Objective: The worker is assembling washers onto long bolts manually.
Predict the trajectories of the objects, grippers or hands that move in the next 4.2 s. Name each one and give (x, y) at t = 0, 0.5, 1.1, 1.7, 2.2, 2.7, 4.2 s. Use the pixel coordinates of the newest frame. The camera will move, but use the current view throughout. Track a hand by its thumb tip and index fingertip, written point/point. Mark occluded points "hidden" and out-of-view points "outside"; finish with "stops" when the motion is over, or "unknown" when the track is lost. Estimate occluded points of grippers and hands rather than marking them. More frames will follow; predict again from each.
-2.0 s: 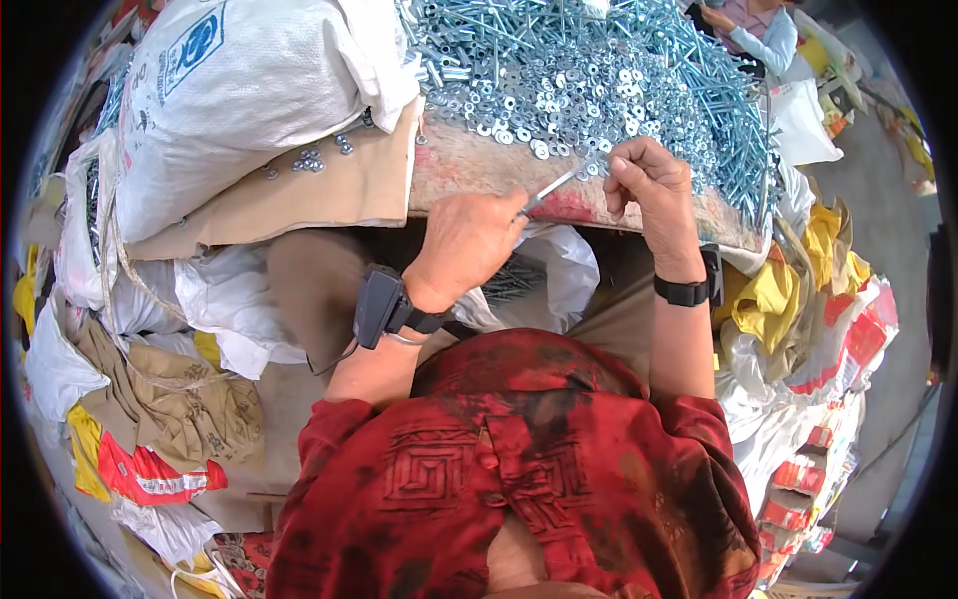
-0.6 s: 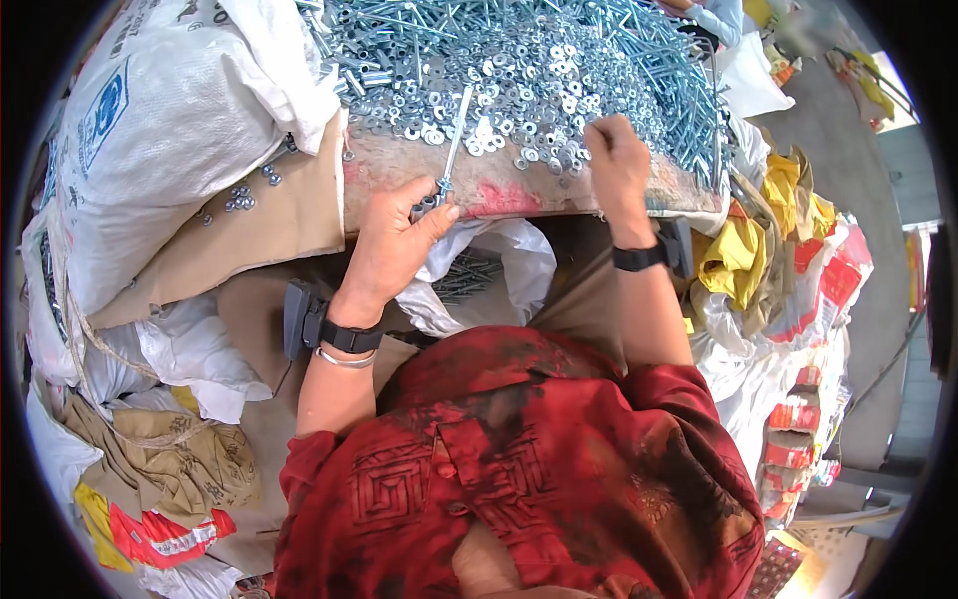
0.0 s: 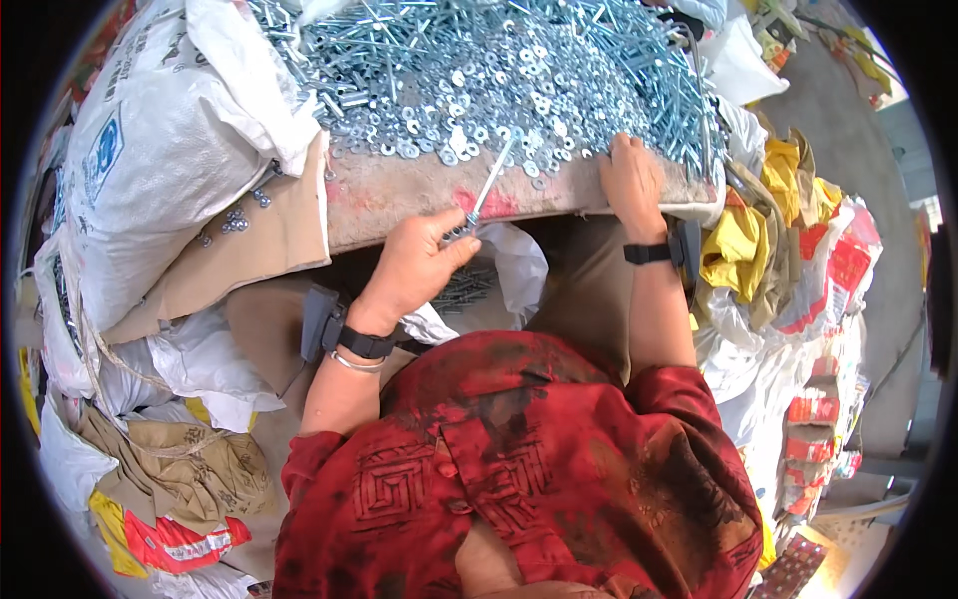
long steel bolt: (489, 183) (497, 201) (513, 191) (495, 170) (394, 126) (492, 172) (351, 134)
left hand: (476, 243)/(467, 242) (485, 247)/(467, 239) (477, 239)/(466, 229) (483, 223)/(470, 207) (407, 184)/(392, 188) (476, 227)/(471, 217) (381, 180)/(381, 196)
right hand: (604, 154)/(617, 149) (523, 146)/(517, 142) (552, 145)/(552, 145) (493, 180)/(486, 172) (458, 180)/(446, 155) (433, 179)/(425, 171) (473, 198)/(444, 169)

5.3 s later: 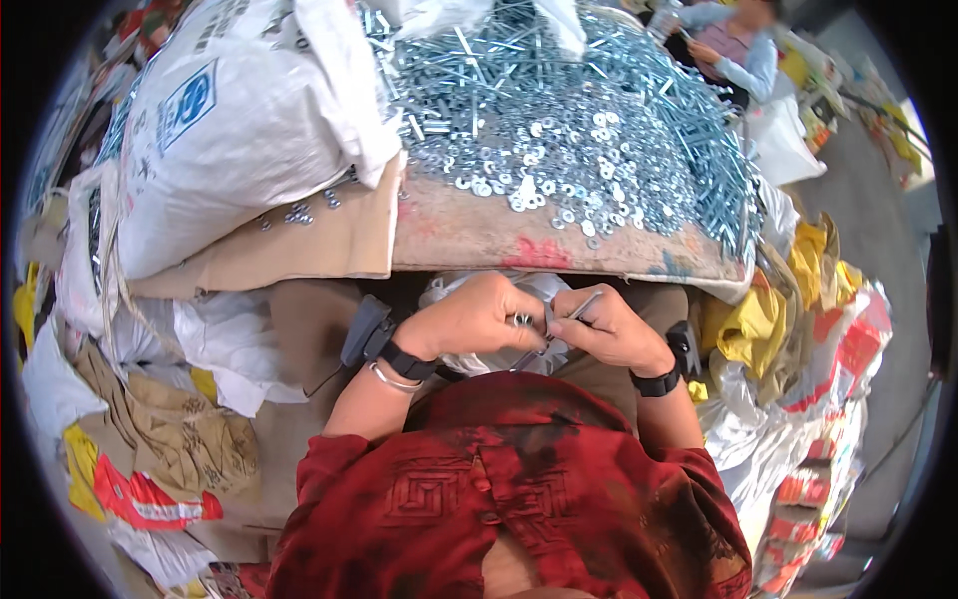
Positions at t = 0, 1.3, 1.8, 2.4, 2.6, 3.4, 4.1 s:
long steel bolt: hidden (604, 224) (586, 249) (549, 241) (552, 241) (467, 228) (504, 228)
short metal sleeve: hidden (447, 226) (477, 234) (452, 221) (471, 232) (482, 253) (502, 288)
left hand: (536, 344)/(531, 333) (422, 202)/(453, 218) (449, 211)/(483, 227) (431, 202)/(458, 213) (454, 213)/(479, 225) (478, 229)/(490, 255) (518, 268)/(513, 279)
right hand: (558, 330)/(573, 339) (665, 194)/(642, 185) (659, 235)/(637, 224) (620, 242)/(599, 228) (620, 239)/(599, 228) (480, 273)/(504, 286) (604, 209)/(600, 200)

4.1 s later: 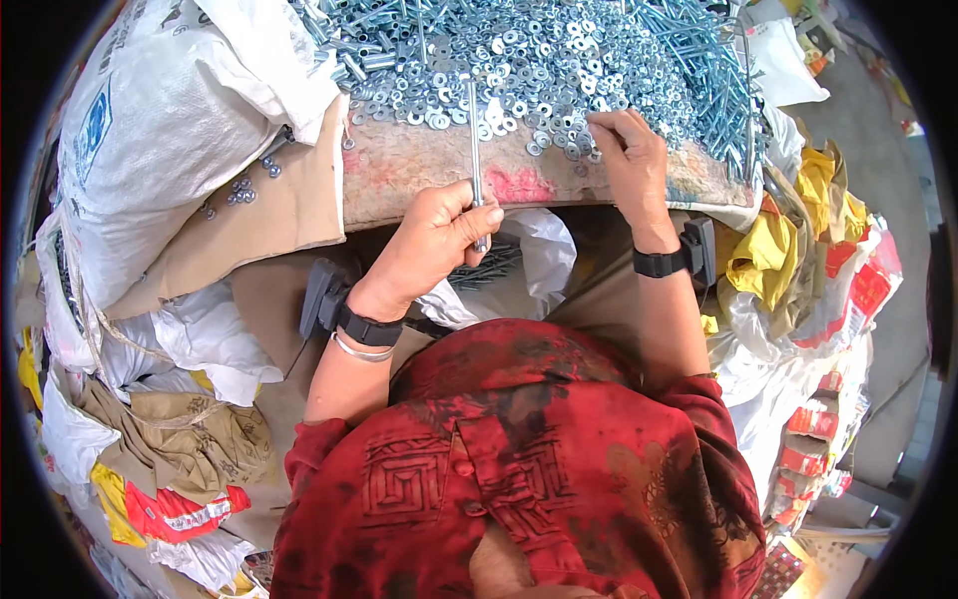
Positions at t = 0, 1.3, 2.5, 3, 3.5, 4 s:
long steel bolt: (476, 162) (513, 172) (515, 160) (521, 163) (556, 176) (559, 185)
flat steel washer: hidden hidden (505, 197) (508, 201) (529, 213) (526, 219)
left hand: (497, 207)/(493, 220) (507, 232)/(491, 246) (518, 225)/(494, 232) (512, 231)/(503, 234) (523, 243)/(510, 236) (520, 247)/(508, 236)
right hand: (596, 130)/(592, 121) (591, 150)/(595, 146) (662, 128)/(659, 117) (647, 143)/(653, 139) (597, 131)/(587, 119) (602, 137)/(604, 130)

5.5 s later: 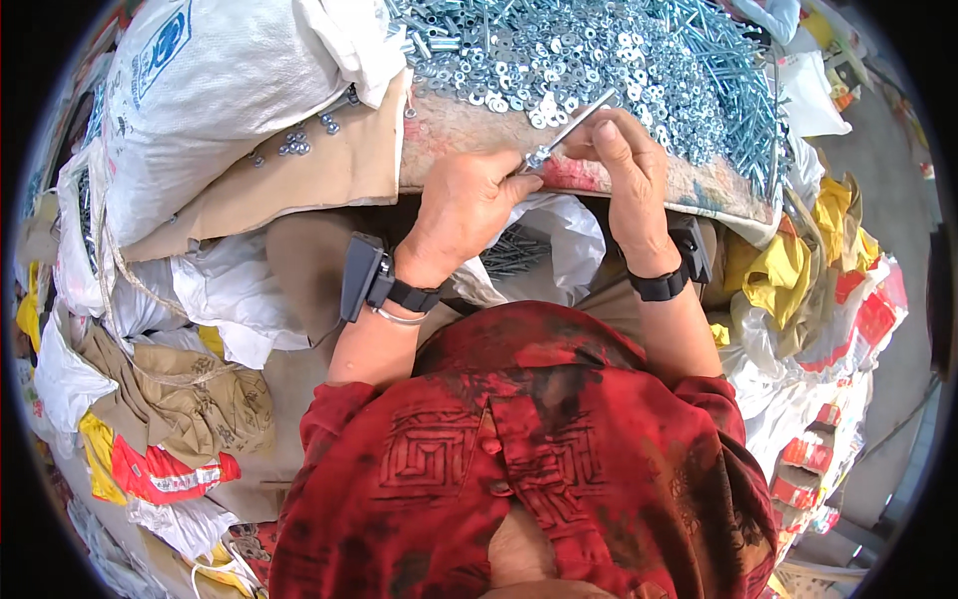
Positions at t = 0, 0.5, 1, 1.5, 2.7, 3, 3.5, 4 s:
long steel bolt: (566, 132) (590, 157) (601, 228) hidden hidden hidden hidden hidden
long steel bolt: hidden hidden hidden hidden (550, 156) (521, 162) (495, 139) (490, 124)
short metal sleeve: hidden hidden hidden hidden (473, 129) (512, 155) (521, 187) (512, 184)
short metal sleeve: hidden hidden hidden hidden (462, 166) (481, 185) hidden hidden
left hand: (537, 185)/(513, 182) (557, 195)/(540, 186) (575, 251)/(558, 247) (534, 167)/(541, 172) (453, 121)/(484, 107) (487, 126)/(497, 132) (522, 156)/(529, 169) (519, 158)/(524, 162)
right hand: (592, 120)/(568, 130) (563, 144)/(568, 168) (594, 224)/(599, 236) (557, 83)/(559, 86) (573, 192)/(571, 179) (545, 196)/(551, 189) (584, 115)/(575, 107) (661, 142)/(665, 128)

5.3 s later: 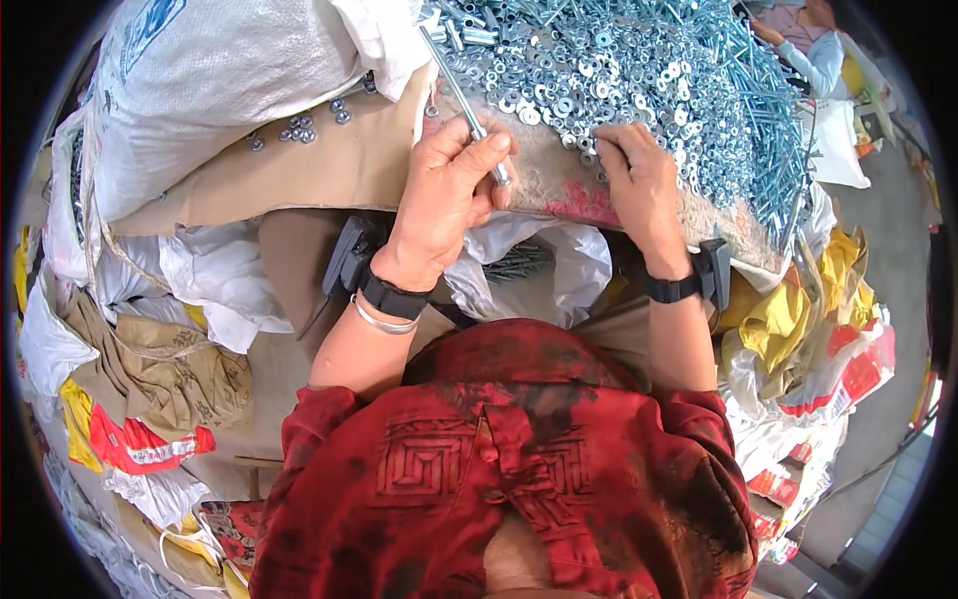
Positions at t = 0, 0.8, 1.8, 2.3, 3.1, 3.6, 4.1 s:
long steel bolt: (463, 105) (439, 102) (554, 174) (602, 228) (611, 209) (626, 184) (590, 135)
short metal sleeve: (497, 168) (476, 162) hidden hidden hidden hidden hidden
flat steel washer: hidden (564, 137) (622, 148) (602, 181) (574, 226) (564, 200) (552, 170)
left hand: (503, 134)/(508, 145) (477, 118)/(489, 135) (517, 204)/(507, 191) (559, 267)/(546, 253) (560, 246)/(545, 233) (574, 223)/(560, 211) (550, 192)/(519, 190)
right hand: (605, 144)/(601, 134) (573, 127)/(567, 119) (631, 147)/(624, 148) (681, 200)/(662, 190) (655, 185)/(643, 171) (581, 174)/(537, 152) (663, 162)/(624, 155)

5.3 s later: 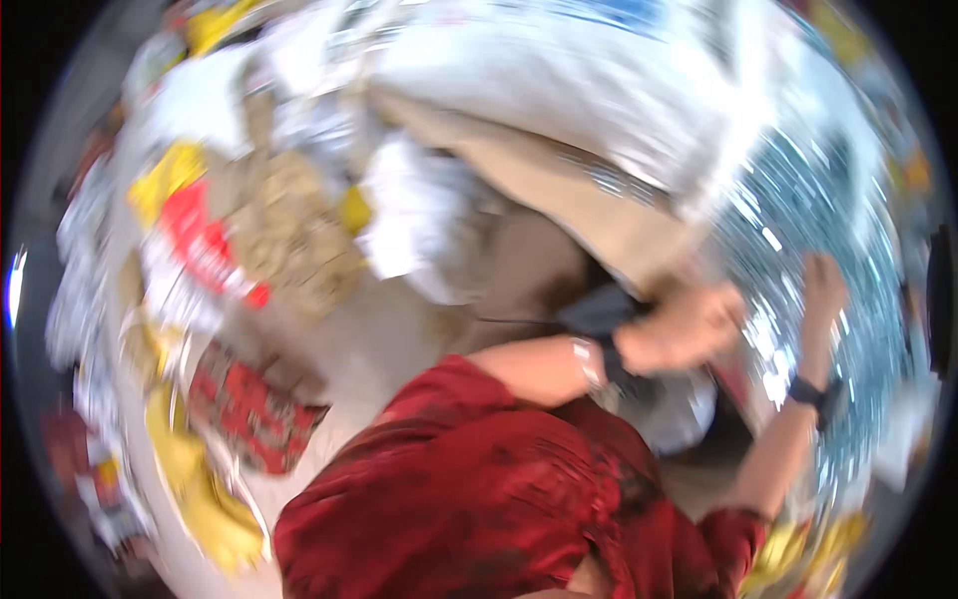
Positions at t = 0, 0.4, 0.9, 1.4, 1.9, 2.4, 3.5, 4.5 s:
long steel bolt: hidden hidden hidden (778, 420) (787, 391) (736, 353) (752, 309) (720, 409)
short metal sleeve: hidden hidden (731, 328) (737, 354) (730, 363) (735, 357) (718, 351) hidden
left hand: (730, 330)/(733, 324) (739, 322)/(739, 310) (731, 318)/(750, 315) (739, 333)/(754, 347) (749, 350)/(763, 370) (740, 327)/(742, 336) (731, 357)/(723, 358) (692, 405)/(696, 392)
right hand: (808, 261)/(806, 261) (804, 239)/(814, 225) (834, 409)/(829, 394) (805, 465)/(807, 449) (831, 434)/(826, 419) (734, 416)/(723, 424) (759, 367)/(768, 365) (769, 433)/(761, 431)

